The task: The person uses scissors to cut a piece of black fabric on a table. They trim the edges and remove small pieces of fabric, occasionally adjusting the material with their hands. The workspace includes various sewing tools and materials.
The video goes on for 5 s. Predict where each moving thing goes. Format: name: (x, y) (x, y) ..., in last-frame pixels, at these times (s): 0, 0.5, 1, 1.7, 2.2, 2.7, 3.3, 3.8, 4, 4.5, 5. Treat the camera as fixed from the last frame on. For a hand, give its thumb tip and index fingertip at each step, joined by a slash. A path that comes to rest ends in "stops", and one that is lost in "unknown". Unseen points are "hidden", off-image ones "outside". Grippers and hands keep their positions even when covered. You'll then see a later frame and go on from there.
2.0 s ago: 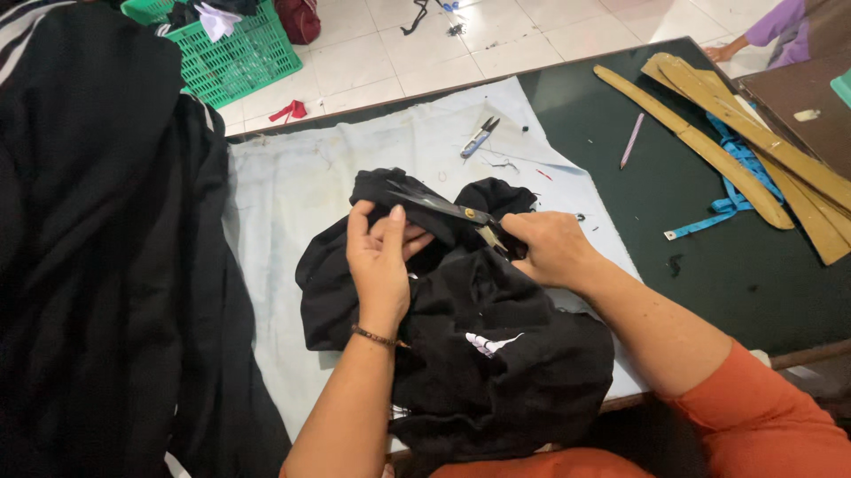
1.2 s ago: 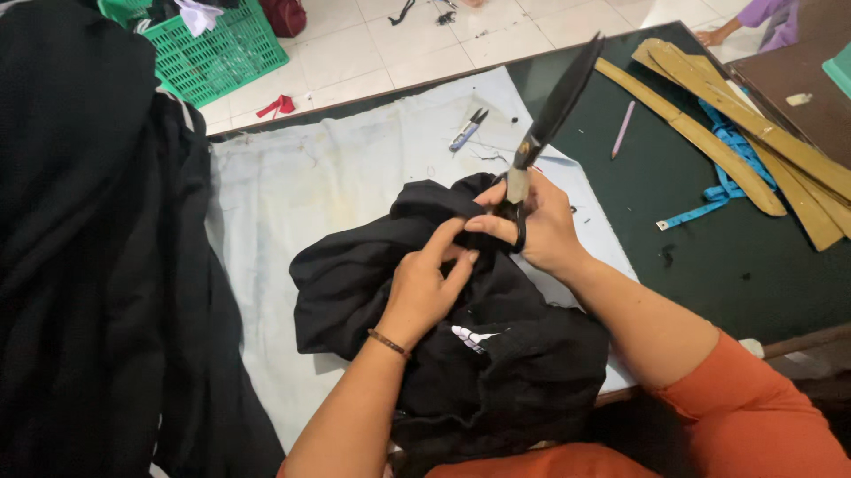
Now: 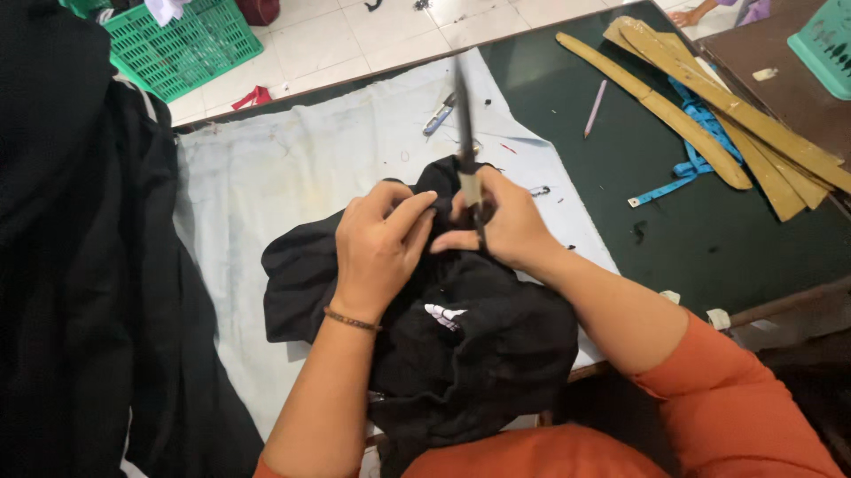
large black-handled tailor scissors: (467, 159) (467, 142) (517, 116) (497, 133) (481, 202) (481, 205) (534, 177) (527, 173) stops
black garment with white print: (432, 308) (428, 309) (431, 309) (427, 305) (428, 304) (427, 303) (426, 291) (424, 275) stops
long wooden pattern ruler: (738, 112) (738, 112) (738, 112) (738, 112) (738, 112) (738, 112) (738, 112) (694, 119) (661, 136) (650, 109) (650, 109)
wide flared wooden pattern ruler: (735, 137) (735, 137) (735, 137) (735, 137) (735, 137) (735, 137) (735, 137) (735, 137) (735, 137) (657, 105) (627, 126)
long cream pattern strip: hidden hidden hidden hidden hidden hidden hidden hidden (729, 67) (729, 67) (712, 79)
left hand: (426, 208)/(431, 198) (411, 220)/(417, 220) (405, 209)/(409, 213) (409, 203)/(417, 201) (354, 187)/(366, 192) (365, 187)/(374, 190) (437, 233)/(427, 202) (435, 241)/(441, 220) stops
right hand: (436, 242)/(461, 209) (457, 218)/(470, 203) (467, 188)/(483, 177) (469, 213)/(490, 199) (510, 262)/(562, 221) (513, 255)/(550, 228) (531, 215)/(554, 196) (693, 141)/(705, 120) (636, 141)/(659, 148) (696, 133)/(702, 134) (701, 107)/(720, 110)

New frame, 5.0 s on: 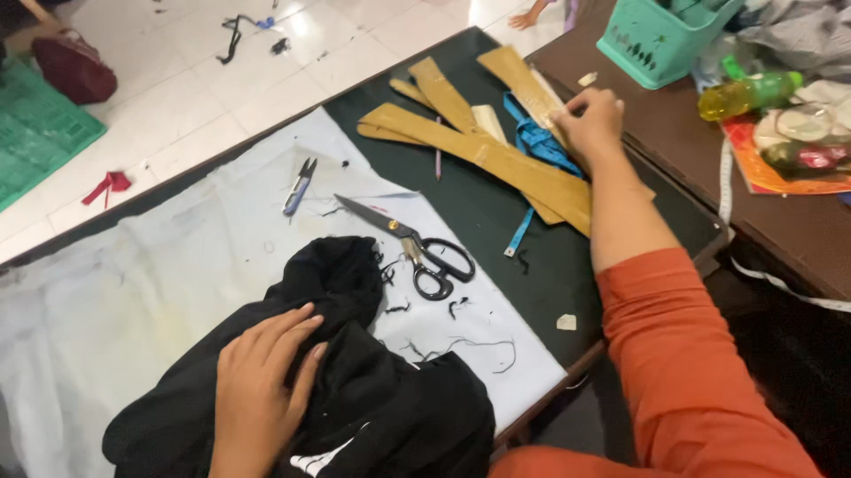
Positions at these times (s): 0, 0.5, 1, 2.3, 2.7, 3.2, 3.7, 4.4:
flat cream pattern card: (489, 123) hidden hidden hidden hidden hidden hidden (497, 31)
long cream pattern strip: (548, 90) (568, 46) hidden hidden hidden hidden hidden hidden
right hand: (549, 113)/(565, 112) (585, 73)/(597, 60) outside outside outside outside outside (521, 69)/(514, 51)

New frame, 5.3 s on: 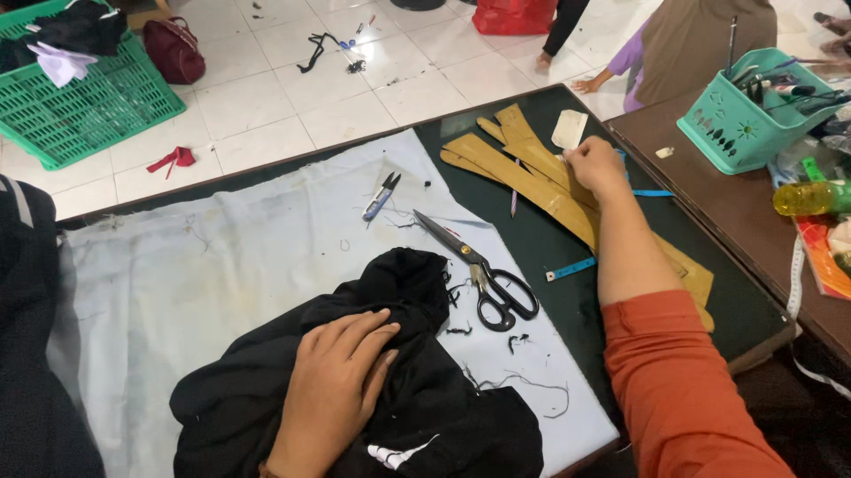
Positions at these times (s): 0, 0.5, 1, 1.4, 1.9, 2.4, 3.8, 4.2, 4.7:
long cream pattern strip: hidden (551, 165) (597, 126) (635, 42) (576, 109) (570, 124) hidden (640, 64) (572, 130)
right hand: (565, 151)/(576, 162) (541, 170)/(563, 162) (626, 113)/(640, 75) (630, 116)/(659, 60) (604, 154)/(606, 115) (618, 134)/(614, 111) (841, 60)/(818, 50) (659, 69)/(658, 76) (572, 114)/(590, 83)

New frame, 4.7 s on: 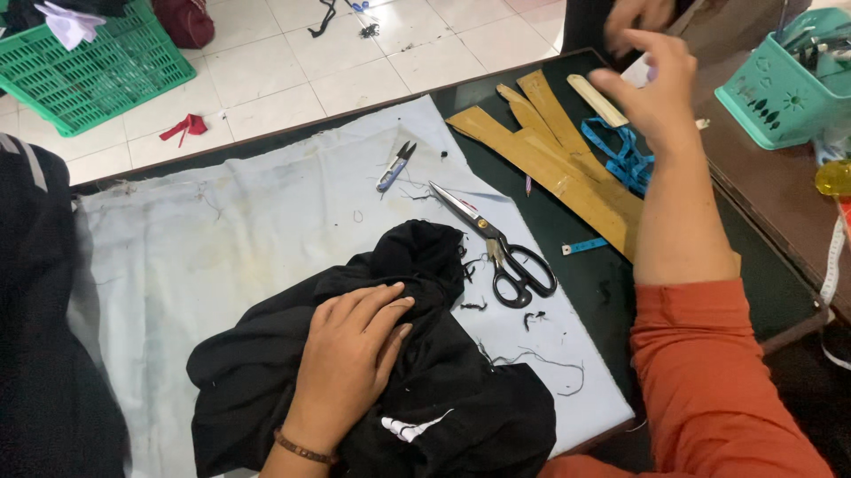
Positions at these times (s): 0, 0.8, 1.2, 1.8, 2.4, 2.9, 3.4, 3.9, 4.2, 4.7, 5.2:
black garment with white print: (388, 365) (388, 365) (388, 365) (388, 365) (388, 365) (388, 365) (388, 365) (388, 365) (382, 370) (381, 375) (378, 382)
long wooden pattern ruler: (598, 183) (610, 176) (621, 201) stops
wide flared wooden pattern ruler: (561, 183) (599, 169) stops
left hand: (408, 328)/(411, 303) (407, 329)/(410, 304) (406, 328)/(409, 302) (407, 327)/(409, 303) (407, 328)/(410, 303) (409, 326)/(410, 303) (408, 329)/(412, 305) (407, 328)/(413, 308) (409, 328)/(412, 320) (407, 330)/(406, 323) (402, 333)/(398, 327)
right hand: (599, 81)/(620, 46) (570, 153)/(570, 107) (485, 149)/(492, 113) (478, 169)/(480, 136) (838, 20)/(800, 11) (847, 26)/(814, 8) (843, 52)/outside (475, 176)/(465, 165) (432, 206)/(423, 207) (462, 223)/(454, 217) (487, 251)/(481, 251)

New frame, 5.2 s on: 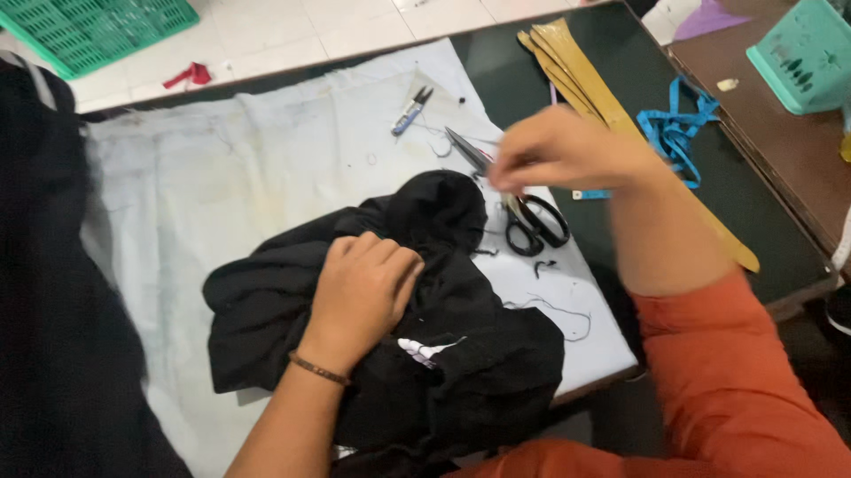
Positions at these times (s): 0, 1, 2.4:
large black-handled tailor scissors: (507, 193) (507, 193) (459, 187)
black garment with white print: (395, 312) (426, 353) (396, 315)
left hand: (416, 272)/(412, 267) (417, 207)/(414, 217) (358, 190)/(341, 173)
right hand: (505, 193)/(499, 193) (462, 185)/(458, 181) (474, 227)/(495, 205)

